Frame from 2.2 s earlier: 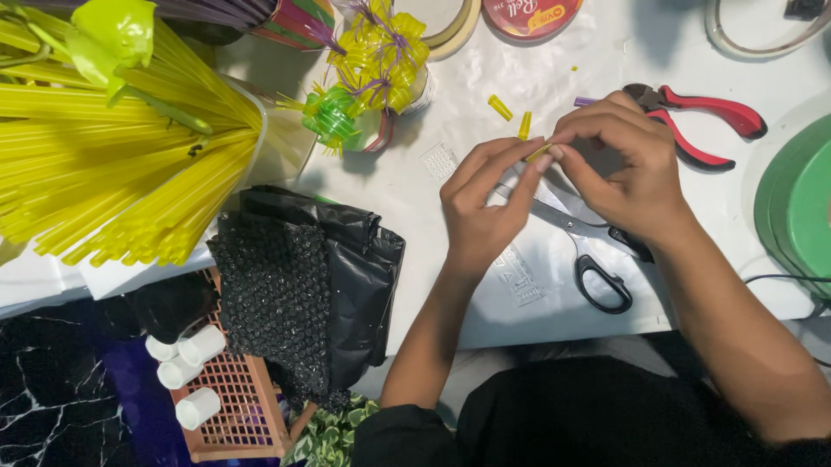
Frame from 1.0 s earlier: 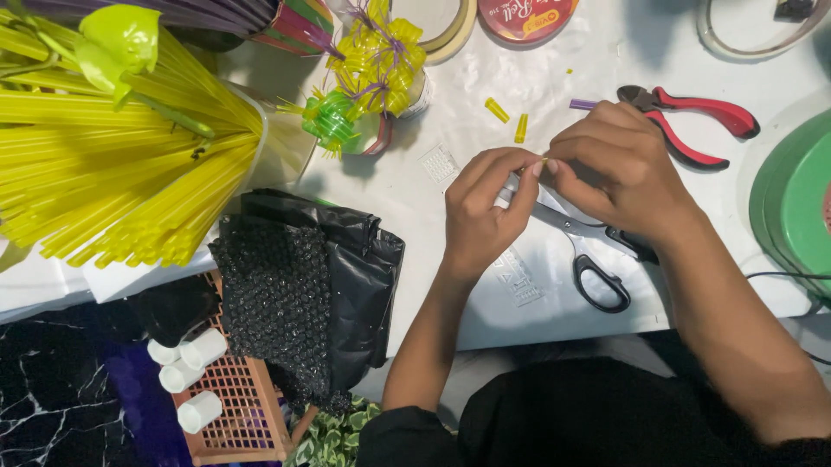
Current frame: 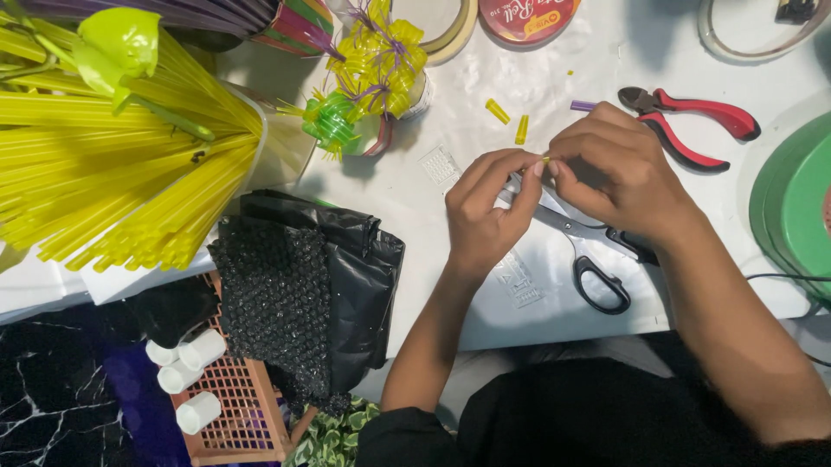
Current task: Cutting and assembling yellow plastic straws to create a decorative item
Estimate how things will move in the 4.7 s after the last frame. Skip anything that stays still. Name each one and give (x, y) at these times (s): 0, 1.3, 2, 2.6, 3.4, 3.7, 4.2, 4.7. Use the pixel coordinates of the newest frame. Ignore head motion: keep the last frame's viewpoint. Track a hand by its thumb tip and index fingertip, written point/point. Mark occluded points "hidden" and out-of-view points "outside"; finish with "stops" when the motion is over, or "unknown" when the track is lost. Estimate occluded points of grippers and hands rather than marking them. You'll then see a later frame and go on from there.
short yellow straw piece: (544, 160) (500, 128) stops
short yellow straw piece: hidden (531, 174) (540, 158) (548, 154) (545, 156) (544, 160) (543, 158) (543, 153)
left hand: (531, 162)/(536, 159) (496, 135)/(494, 122) (536, 161)/(537, 146) (537, 162)/(539, 159) (532, 160)/(536, 163) (535, 162)/(540, 164) (532, 161)/(537, 168) (537, 161)/(543, 150)
right hand: (550, 159)/(555, 163) (548, 152)/(547, 145) (552, 159)/(543, 144) (552, 156)/(547, 143) (560, 147)/(554, 166) (553, 150)/(555, 156) (550, 152)/(555, 153) (548, 145)/(557, 147)

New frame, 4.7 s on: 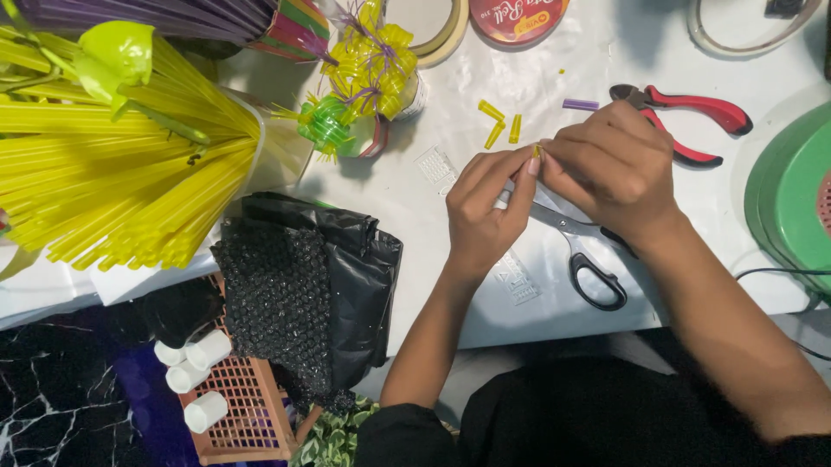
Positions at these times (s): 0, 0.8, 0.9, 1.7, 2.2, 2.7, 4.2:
short yellow straw piece: (536, 152) (528, 154) (534, 156) (539, 154) (532, 162) (538, 156) (545, 167)
left hand: (529, 160)/(535, 149) (515, 156)/(522, 153) (521, 158)/(527, 155) (531, 157)/(535, 154) (518, 151)/(528, 172) (533, 155)/(539, 155) (534, 173)/(538, 175)
right hand: (540, 144)/(549, 146) (545, 150)/(544, 141) (541, 152)/(544, 144) (544, 153)/(549, 157) (551, 166)/(550, 165) (547, 152)/(555, 160) (552, 164)/(560, 177)

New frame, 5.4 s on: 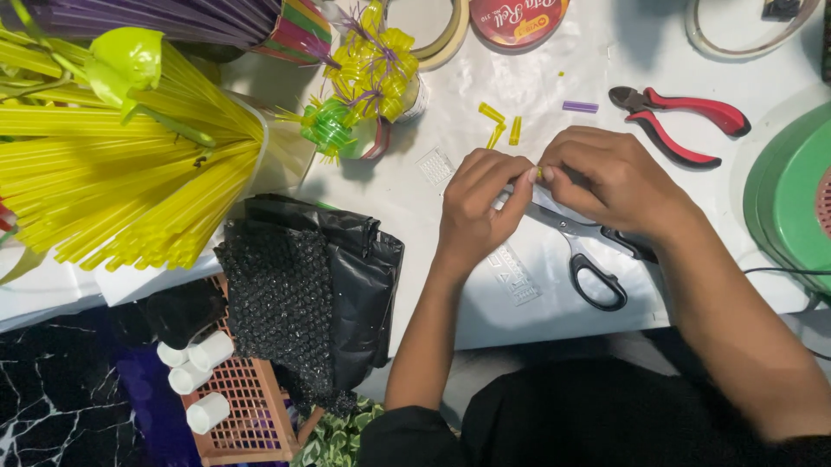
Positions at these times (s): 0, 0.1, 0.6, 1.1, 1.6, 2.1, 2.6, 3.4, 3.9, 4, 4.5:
short yellow straw piece: (538, 173) (538, 168) (542, 166) (546, 168) (537, 163) (535, 149) (535, 128) (531, 121) stops
short purple straw piece: (579, 106) (579, 106) (579, 106) (579, 106) (579, 106) (579, 106) hidden hidden (570, 96) (559, 105) (540, 129)
left hand: (527, 168)/(530, 173) (526, 165)/(529, 171) (538, 167)/(539, 167) (541, 169)/(541, 169) (528, 161)/(531, 162) (525, 154)/(530, 146) (465, 158)/(470, 142) (471, 158)/(474, 142) (463, 154)/(467, 143) (480, 147)/(475, 133) (532, 138)/(529, 120)
right hand: (543, 171)/(550, 175) (541, 172)/(550, 173) (541, 168)/(546, 176) (545, 166)/(547, 175) (579, 141)/(571, 150) (543, 146)/(543, 140) (548, 120)/(545, 111) (563, 96)/(553, 85) (574, 97)/(566, 80) (563, 111)/(551, 97) (548, 126)/(547, 117)

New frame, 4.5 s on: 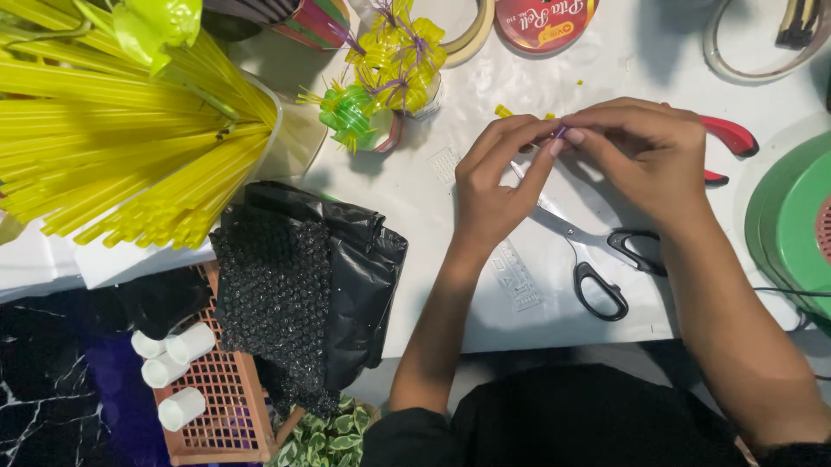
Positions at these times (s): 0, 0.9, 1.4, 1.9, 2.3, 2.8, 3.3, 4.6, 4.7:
short purple straw piece: (560, 132) (561, 146) (562, 146) (561, 148) (560, 150) (564, 147) (565, 147) (565, 152) (566, 155)
left hand: (552, 140)/(551, 122) (555, 158)/(538, 128) (554, 155)/(547, 141) (549, 159)/(555, 149) (547, 157)/(557, 151) (554, 157)/(555, 140) (554, 156)/(555, 146) (555, 162)/(557, 163) (553, 164)/(557, 163)
right hand: (567, 130)/(566, 121) (569, 145)/(565, 138) (566, 147)/(562, 134) (564, 147)/(564, 136) (566, 144)/(562, 134) (569, 146)/(569, 136) (567, 145)/(567, 137) (572, 146)/(566, 151) (571, 145)/(569, 151)

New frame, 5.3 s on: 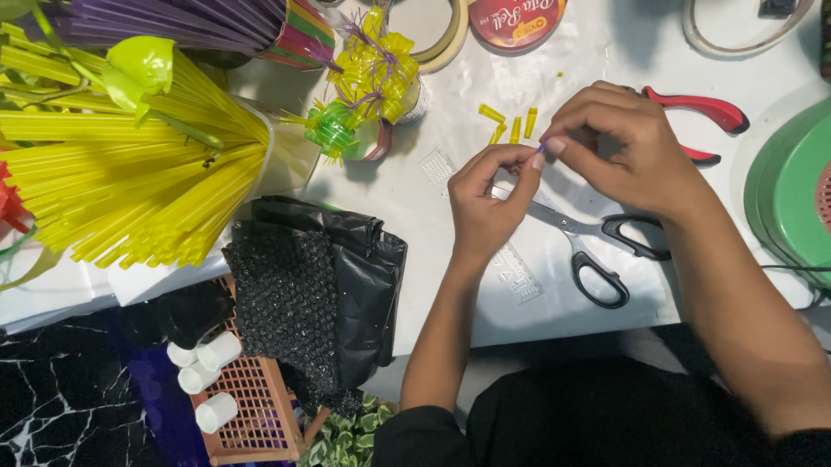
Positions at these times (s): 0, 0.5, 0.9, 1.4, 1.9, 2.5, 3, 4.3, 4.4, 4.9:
left hand: (536, 157)/(536, 156) (537, 158)/(539, 158) (532, 156)/(532, 160) (527, 153)/(532, 154) (522, 150)/(528, 140) (526, 153)/(532, 148) (528, 152)/(536, 153) (523, 150)/(528, 137) stops

